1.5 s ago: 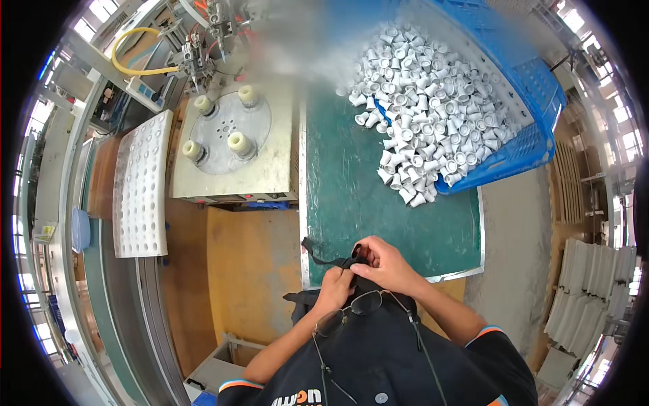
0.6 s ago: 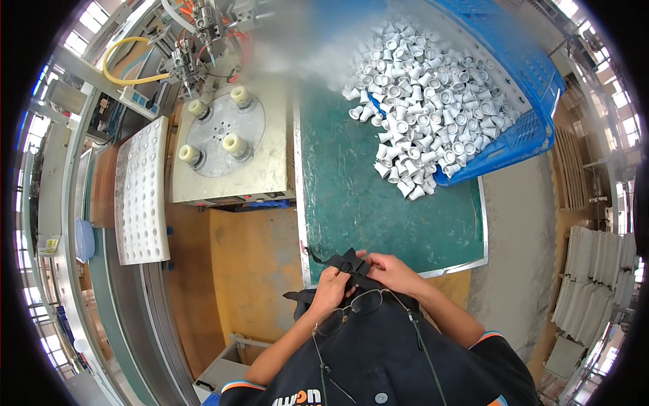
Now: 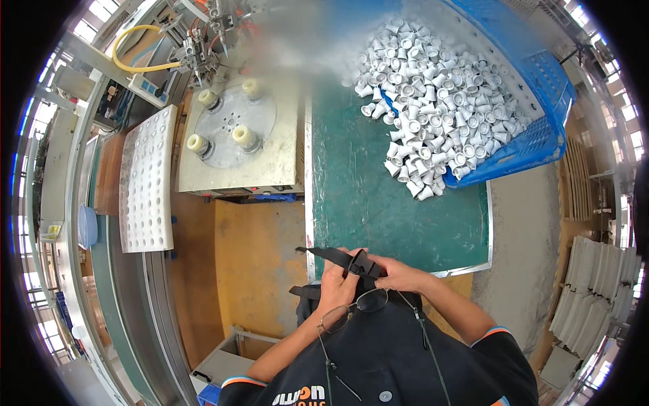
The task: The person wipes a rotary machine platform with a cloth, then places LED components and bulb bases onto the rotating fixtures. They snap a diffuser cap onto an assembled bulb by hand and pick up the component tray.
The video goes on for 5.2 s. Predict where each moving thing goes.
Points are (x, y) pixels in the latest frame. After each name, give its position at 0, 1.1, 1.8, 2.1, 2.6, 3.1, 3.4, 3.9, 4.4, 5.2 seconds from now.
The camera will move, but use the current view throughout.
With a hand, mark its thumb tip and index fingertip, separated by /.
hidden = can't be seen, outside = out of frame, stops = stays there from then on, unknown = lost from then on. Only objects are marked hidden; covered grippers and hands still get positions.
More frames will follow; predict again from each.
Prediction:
left hand: (359, 265)/(361, 252) (340, 306)/(343, 301) (346, 275)/(356, 284) (346, 272)/(349, 277) (347, 291)/(362, 278) (350, 295)/(357, 287) (348, 293)/(355, 286) (336, 274)/(342, 287) (355, 251)/(360, 266) (329, 290)/(338, 291)
right hand: (370, 282)/(359, 268) (370, 296)/(364, 288) (369, 298)/(363, 291) (373, 283)/(364, 281) (357, 280)/(344, 276) (357, 291)/(338, 285) (351, 289)/(338, 284) (405, 228)/(396, 228) (384, 277)/(376, 282) (367, 239)/(354, 226)

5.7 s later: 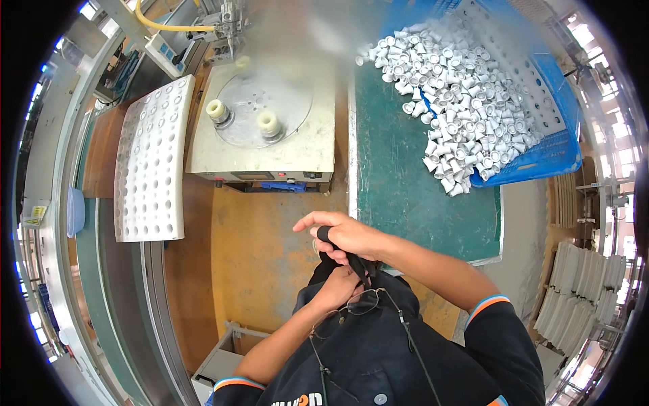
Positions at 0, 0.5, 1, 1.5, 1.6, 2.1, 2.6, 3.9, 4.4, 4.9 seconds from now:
left hand: (364, 270)/(370, 281) (372, 282)/(379, 293) (371, 302)/(375, 299) (373, 310)/(371, 299) (364, 311)/(363, 297) (303, 295)/(294, 280) (246, 298)/(243, 288) (252, 219)/(244, 214) (216, 199)/(206, 192) (212, 188)/(207, 179)
right hand: (326, 242)/(298, 232) (323, 241)/(315, 209) (403, 280)/(393, 292) (377, 303)/(376, 301) (370, 304)/(368, 302) (314, 289)/(302, 281) (259, 293)/(254, 286) (266, 200)/(265, 195) (237, 185)/(225, 176) (226, 182)/(223, 173)

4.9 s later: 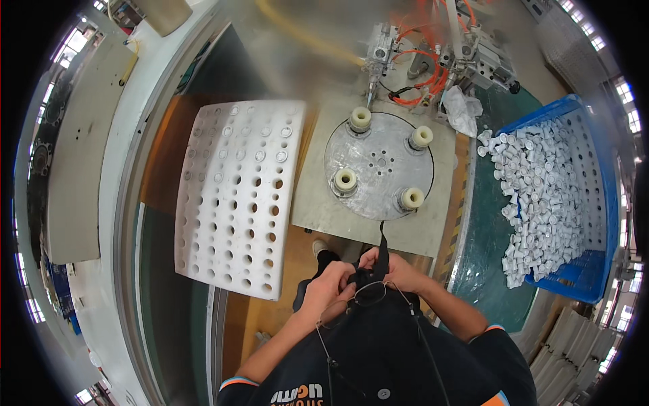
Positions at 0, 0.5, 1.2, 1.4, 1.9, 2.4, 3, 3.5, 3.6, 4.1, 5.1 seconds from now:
white cloth: (461, 110) (461, 110) (461, 110) (461, 110) (461, 110) (461, 110) (461, 110) (461, 110) (461, 110) (460, 109) (412, 147)
left hand: (356, 285)/(350, 273) (376, 279)/(371, 266) (295, 263)/(307, 268) (273, 287)/(284, 293) (294, 297)/(282, 270) (324, 296)/(329, 275) (339, 340)/(361, 333) (401, 307)/(409, 301) (398, 304)/(405, 298) (326, 261)/(326, 255) (311, 261)/(313, 256)
right hand: (369, 279)/(362, 264) (377, 277)/(384, 267) (389, 280)/(392, 275) (391, 291)/(393, 289) (403, 309)/(398, 290) (390, 320)/(387, 307) (417, 316)/(413, 309) (457, 296)/(457, 289) (462, 296)/(462, 288) (458, 134)/(468, 122) (414, 143)/(422, 135)

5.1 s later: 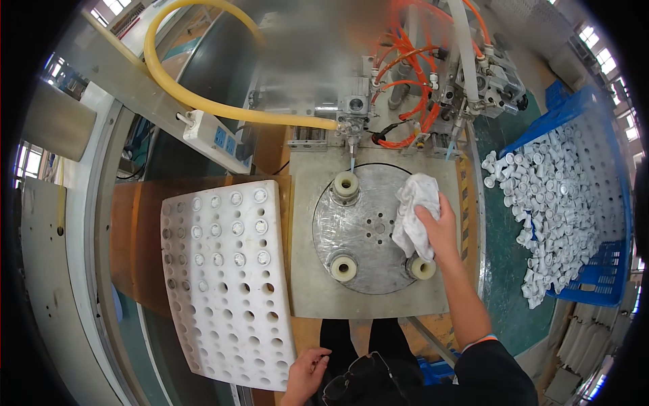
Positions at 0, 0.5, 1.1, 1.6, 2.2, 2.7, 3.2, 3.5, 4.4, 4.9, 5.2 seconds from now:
white cloth: (415, 214) (349, 189) (495, 243) (444, 146) (458, 151) stops
white bulb base: hidden hidden hidden hidden hidden (526, 294) (432, 266) (365, 188) stops
white bulb base: hidden hidden hidden hidden hidden hidden hidden hidden (427, 265) (345, 266) (345, 266)
left hand: (325, 359)/(327, 354) (319, 358)/(319, 352) (355, 341)/(355, 333) (345, 349)/(342, 344) (365, 336)/(361, 331) (400, 342)/(400, 336) (281, 344)/(273, 337) (282, 345)/(255, 335) (293, 340)/(263, 319) (284, 342)/(264, 327) (307, 352)/(298, 341)
right hand: (416, 208)/(423, 191) (347, 181)/(356, 178) (517, 236)/(505, 226) (445, 144)/(450, 137) (514, 259)/(518, 254) (508, 289)/(510, 285) (419, 278)/(415, 269) (417, 283)/(418, 268) (419, 275)/(422, 258) (516, 218)/(521, 212) (505, 216)/(510, 212)

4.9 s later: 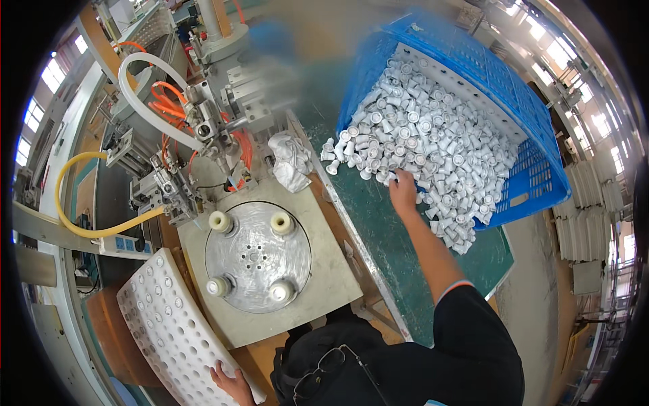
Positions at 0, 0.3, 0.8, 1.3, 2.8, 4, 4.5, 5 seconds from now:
white bulb base: (216, 287) (216, 287) (216, 287) (216, 287) (269, 292) (167, 342) hidden hidden
white bulb base: (279, 292) (279, 292) (279, 292) (279, 292) (279, 292) (279, 292) (279, 292) (298, 271)
white bulb base: (391, 179) (382, 183) (372, 210) (280, 285) (257, 219) stops
white bulb base: hidden hidden hidden hidden (398, 185) (275, 282) (226, 297) (226, 297)
white bulb base: hidden hidden hidden hidden hidden hidden (381, 175) (309, 264)
left hand: (238, 372)/(216, 365) (256, 374)/(244, 368) (248, 368)/(241, 363) (235, 375)/(231, 369) (275, 297)/(272, 296) (178, 339)/(168, 337) (270, 304)/(263, 297) (288, 287)/(277, 273)
right hand: (386, 182)/(390, 173) (380, 185)/(383, 179) (385, 213)/(374, 203) (296, 294)/(291, 284) (394, 193)/(398, 183) (288, 294)/(280, 276) (382, 180)/(385, 172) (312, 262)/(308, 257)

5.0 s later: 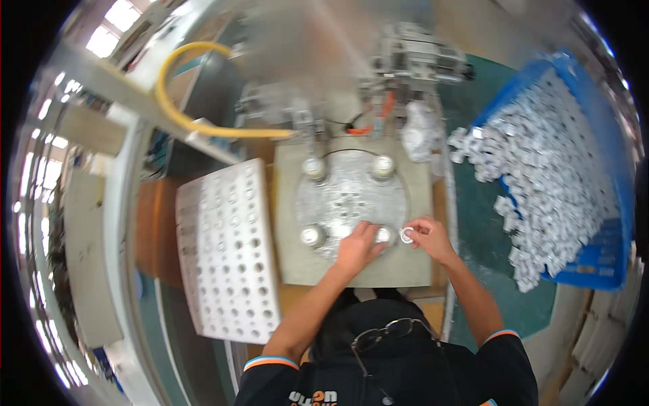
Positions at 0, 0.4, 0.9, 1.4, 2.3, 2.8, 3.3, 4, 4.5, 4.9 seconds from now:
white bulb base: (383, 235) (245, 242) hidden hidden hidden hidden hidden hidden hidden hidden
white bulb base: (382, 166) (382, 166) (382, 166) (378, 238) hidden hidden hidden hidden hidden hidden
white bulb base: (313, 167) (313, 167) (313, 167) (313, 167) (313, 167) (395, 237) hidden hidden hidden hidden
white bulb base: (311, 236) (311, 236) (311, 236) (311, 236) (311, 236) (311, 236) (401, 208) (204, 279) hidden hidden
white bulb base: (407, 234) (375, 245) (369, 172) stops
white bulb base: hidden hidden (508, 204) (402, 225) (305, 177) stops
white bulb base: hidden hidden hidden hidden (500, 212) (495, 208) (432, 225) (398, 229) (378, 245) (317, 234)
left hand: (378, 246)/(375, 229) (250, 245)/(238, 239) (348, 247)/(346, 236) (377, 247)/(371, 229) (358, 248)/(355, 236) (391, 244)/(386, 231) (399, 221)/(390, 203) (204, 280)/(194, 281) (195, 281)/(185, 273) (214, 278)/(201, 270)
right hand: (411, 233)/(409, 228) (391, 244)/(394, 228) (506, 207)/(510, 200) (408, 234)/(410, 228) (503, 216)/(506, 209) (498, 212)/(498, 206) (434, 235)/(438, 230) (401, 241)/(399, 234) (373, 265)/(375, 253) (491, 242)/(496, 231)

